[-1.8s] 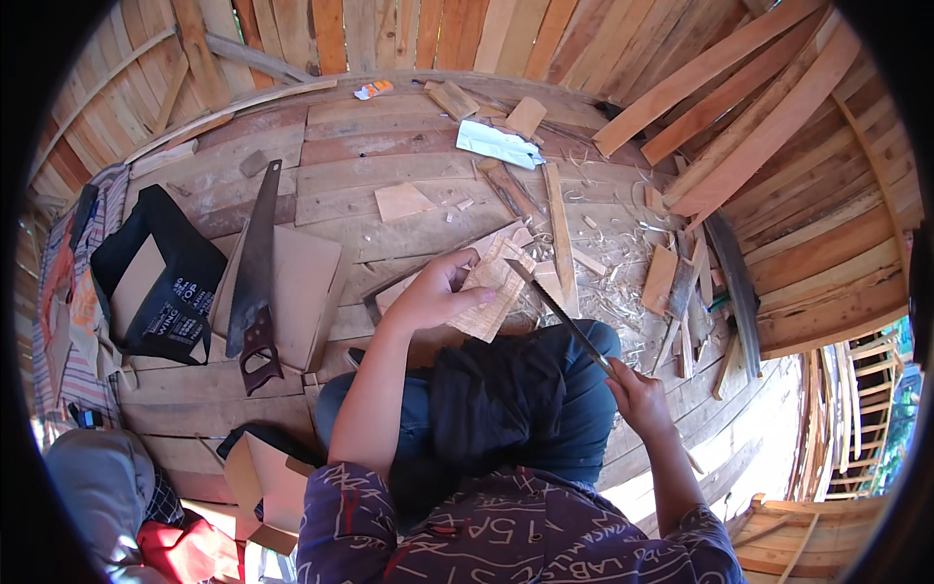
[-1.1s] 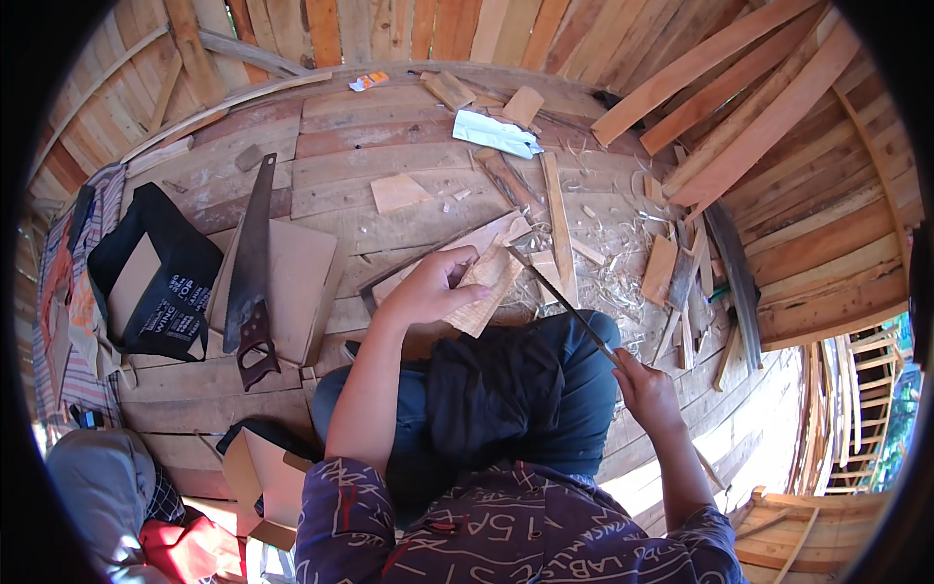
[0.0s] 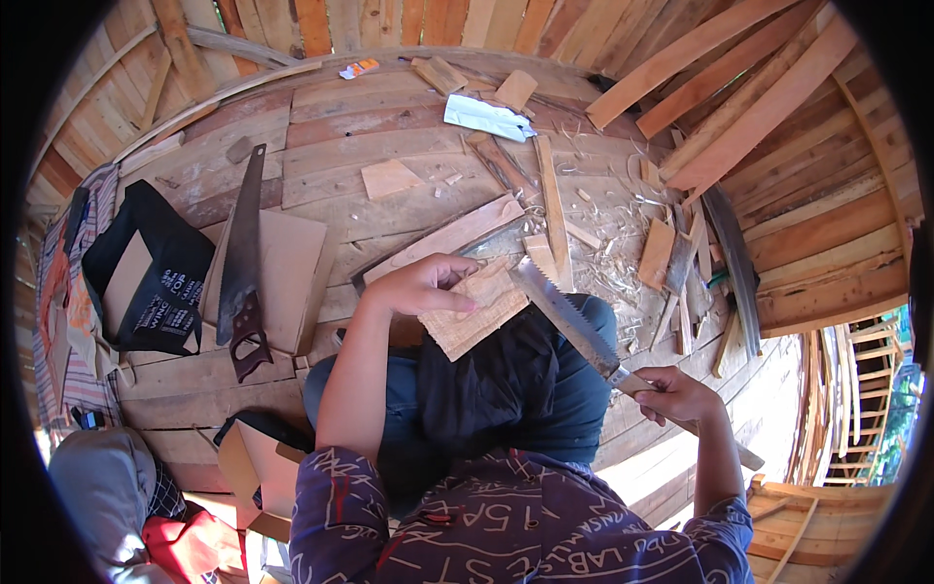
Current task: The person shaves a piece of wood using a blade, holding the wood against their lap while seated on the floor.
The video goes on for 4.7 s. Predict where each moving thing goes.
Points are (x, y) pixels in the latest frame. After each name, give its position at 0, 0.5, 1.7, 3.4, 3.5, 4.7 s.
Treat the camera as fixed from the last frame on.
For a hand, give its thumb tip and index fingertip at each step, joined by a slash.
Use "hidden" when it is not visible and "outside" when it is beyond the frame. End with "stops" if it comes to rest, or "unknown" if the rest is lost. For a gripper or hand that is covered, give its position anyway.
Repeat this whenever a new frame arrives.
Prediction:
small flat wooden board: (477, 308) (476, 309) (424, 260) (471, 226) stops
narrow pull saw with long wooden handle: (614, 374) (611, 374) (589, 351) (543, 246) (540, 246) (526, 244)
left hand: (476, 310)/(487, 289) (472, 312)/(485, 292) (421, 264)/(417, 250) (487, 234)/(451, 210) stops
right hand: (636, 398)/(624, 391) (627, 399)/(619, 396) (581, 384)/(583, 382) (551, 253)/(556, 275) (547, 253)/(554, 276) (532, 249)/(540, 271)

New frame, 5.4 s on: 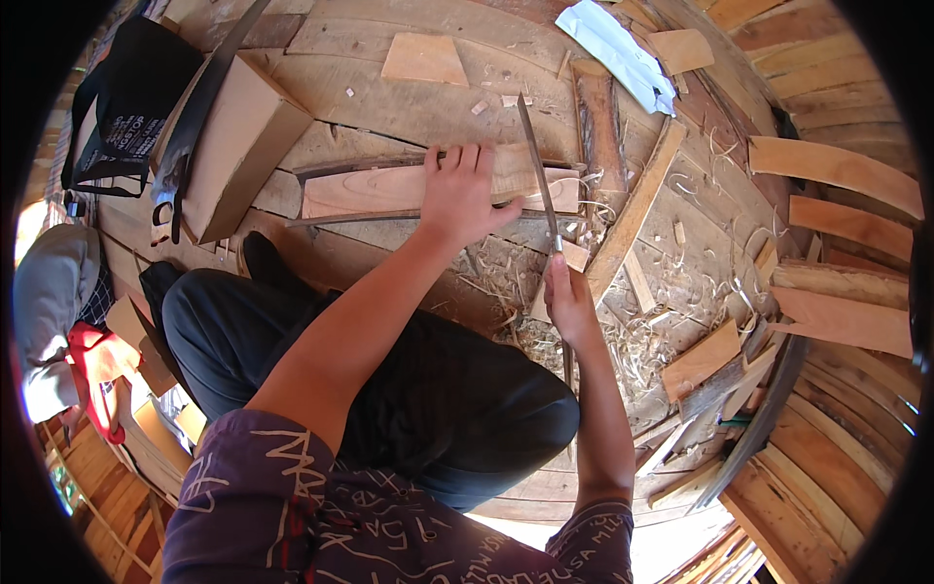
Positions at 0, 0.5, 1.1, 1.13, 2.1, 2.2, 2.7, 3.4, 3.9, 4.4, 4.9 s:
narrow pull saw with long wooden handle: (556, 242) (565, 267) (576, 287) (574, 283) (574, 253) (581, 291) (577, 250) (581, 288) (581, 287) (581, 274) (577, 239)
right hand: (559, 253)/(552, 289) (566, 275)/(559, 311) (574, 295)/(567, 332) (575, 297)/(568, 335) (577, 263)/(571, 302) (581, 288)/(574, 325) (580, 256)/(577, 298) (582, 287)/(576, 328) (583, 286)/(575, 326) (583, 275)/(576, 318) (579, 246)/(575, 288)

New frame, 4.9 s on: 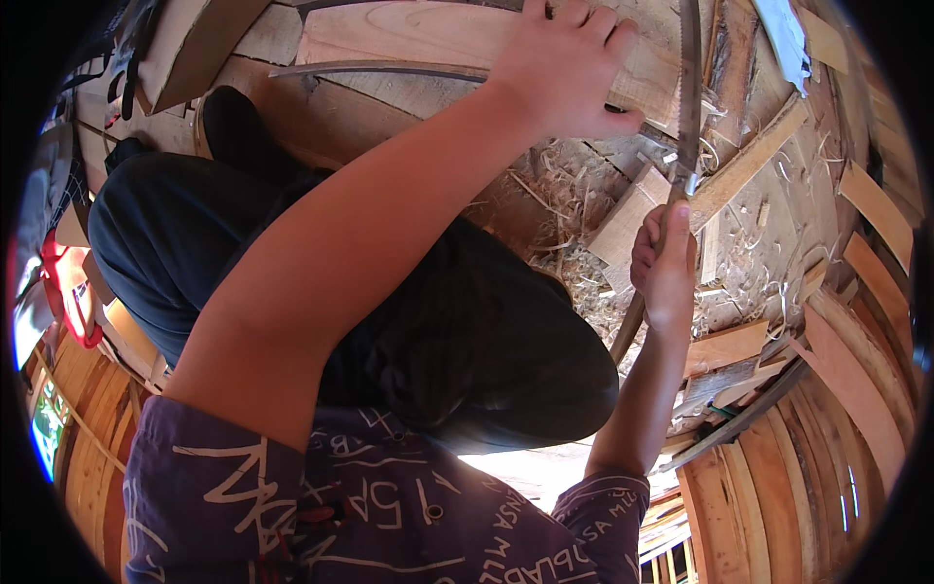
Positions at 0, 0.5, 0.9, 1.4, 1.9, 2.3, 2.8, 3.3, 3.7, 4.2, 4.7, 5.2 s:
small flat wooden board: (633, 67) (641, 48) (646, 52) (644, 53) (645, 55) (640, 53) (637, 50) (641, 57) (643, 75) (644, 55) stops
narrow pull saw with long wooden handle: (683, 181) (682, 209) (694, 146) (692, 139) (693, 140) (685, 198) (680, 220) (679, 224) (691, 190) (678, 241) (675, 253) (678, 234)
left hand: (639, 108)/(620, 16) (647, 87)/(616, 6) (647, 84)/(613, 8) (644, 81)/(615, 1) (651, 86)/(619, 3) (648, 85)/outside (649, 81)/(612, 2) (640, 76)/(609, 2) (639, 105)/(625, 20) (653, 90)/(619, 10) (646, 82)/(616, 5) (643, 81)/(611, 6)
right hand: (683, 191)/(659, 239) (685, 220)/(656, 267) (691, 166)/(665, 218) (690, 166)/(665, 218) (690, 163)/(668, 217) (684, 206)/(656, 253) (685, 225)/(653, 272) (684, 229)/(652, 274) (693, 201)/(661, 242) (682, 247)/(649, 290) (681, 254)/(646, 296) (681, 241)/(650, 286)

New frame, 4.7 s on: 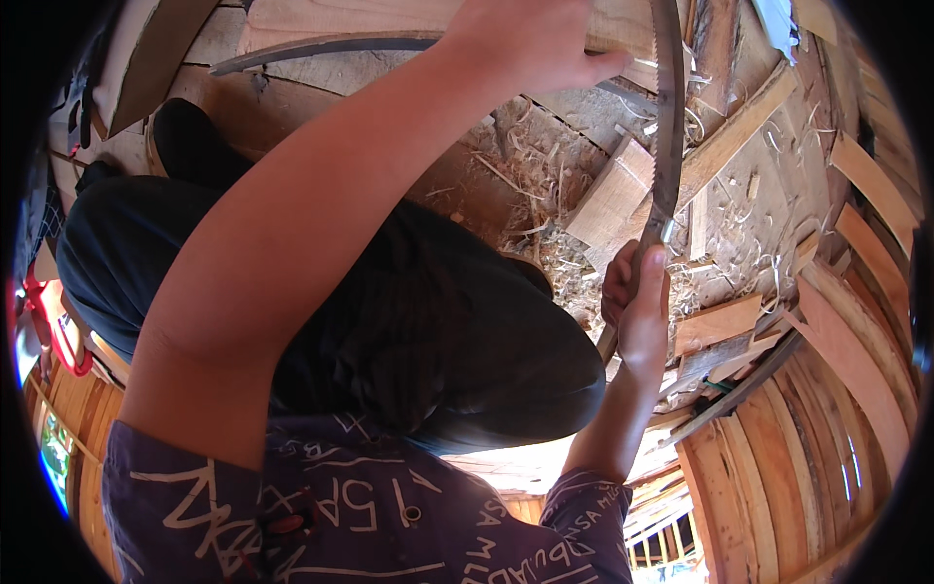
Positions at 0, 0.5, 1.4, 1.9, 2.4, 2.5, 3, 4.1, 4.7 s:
narrow pull saw with long wooden handle: (658, 229) (661, 208) (666, 128) (670, 127) (671, 107) (662, 171) (665, 155) (666, 221) (671, 128)
right hand: (665, 230)/(629, 277) (664, 217)/(632, 266) (671, 152)/(641, 207) (671, 150)/(647, 208) (668, 133)/(643, 191) (666, 188)/(637, 240) (669, 173)/(638, 228) (670, 220)/(637, 272) (670, 147)/(634, 196)

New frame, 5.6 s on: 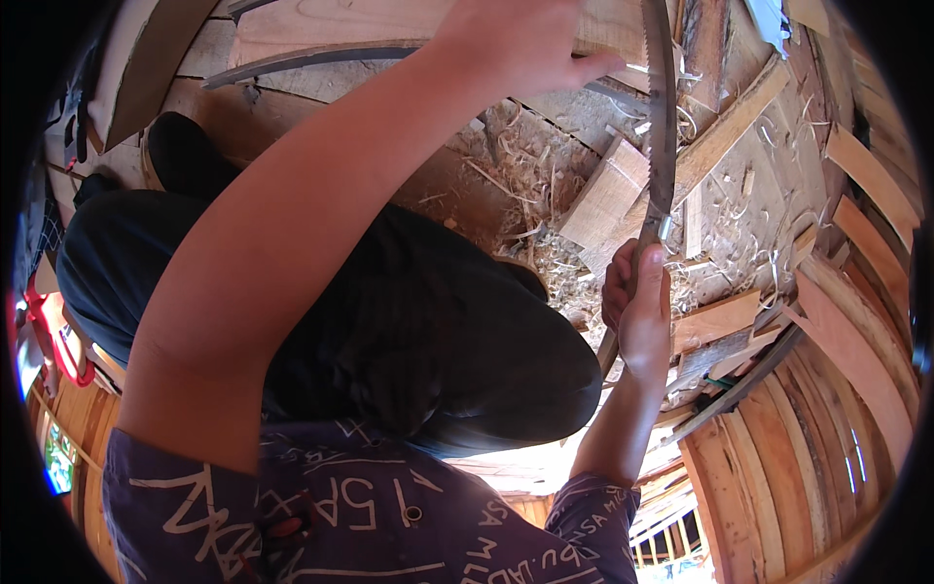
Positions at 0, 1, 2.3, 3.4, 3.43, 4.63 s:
narrow pull saw with long wooden handle: (655, 226) (650, 231) (658, 170) (653, 196) (657, 170) (650, 241)
right hand: (661, 230)/(627, 280) (655, 226)/(618, 269) (659, 185)/(627, 238) (658, 202)/(622, 245) (659, 184)/(625, 226) (655, 244)/(617, 282)

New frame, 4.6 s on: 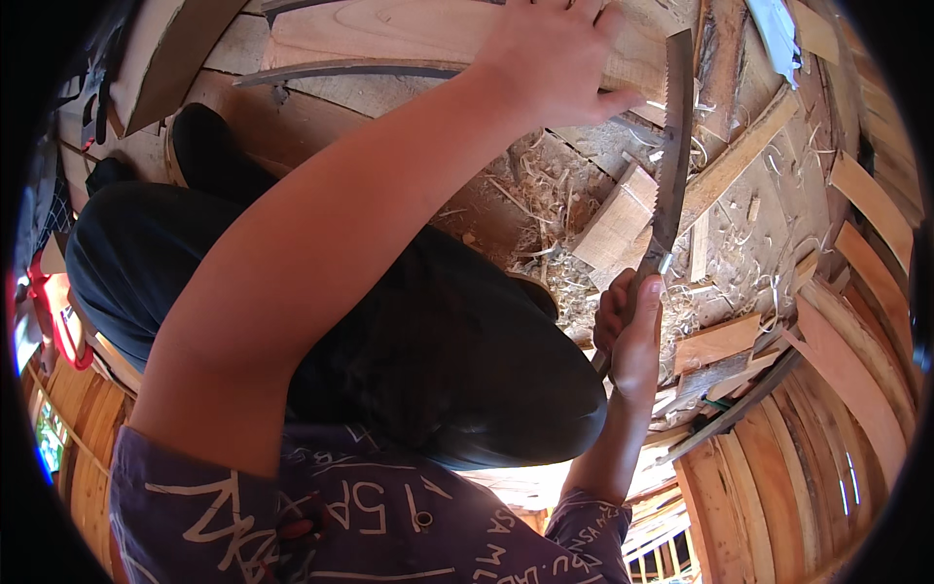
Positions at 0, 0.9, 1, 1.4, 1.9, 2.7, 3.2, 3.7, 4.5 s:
small flat wooden board: (628, 55) (624, 49) (623, 51) (622, 46) (624, 48) (605, 39) (615, 50) stops
narrow pull saw with long wooden handle: (655, 260) (657, 245) (669, 155) (668, 140) (671, 140) (654, 134) (658, 158) (657, 159) (652, 176)
right hand: (660, 263)/(623, 299) (661, 244)/(625, 287) (671, 173)/(641, 223) (670, 158)/(644, 208) (672, 156)/(641, 207) (644, 172)/(613, 215) (649, 190)/(616, 231) (649, 193)/(623, 235) (640, 209)/(614, 249)

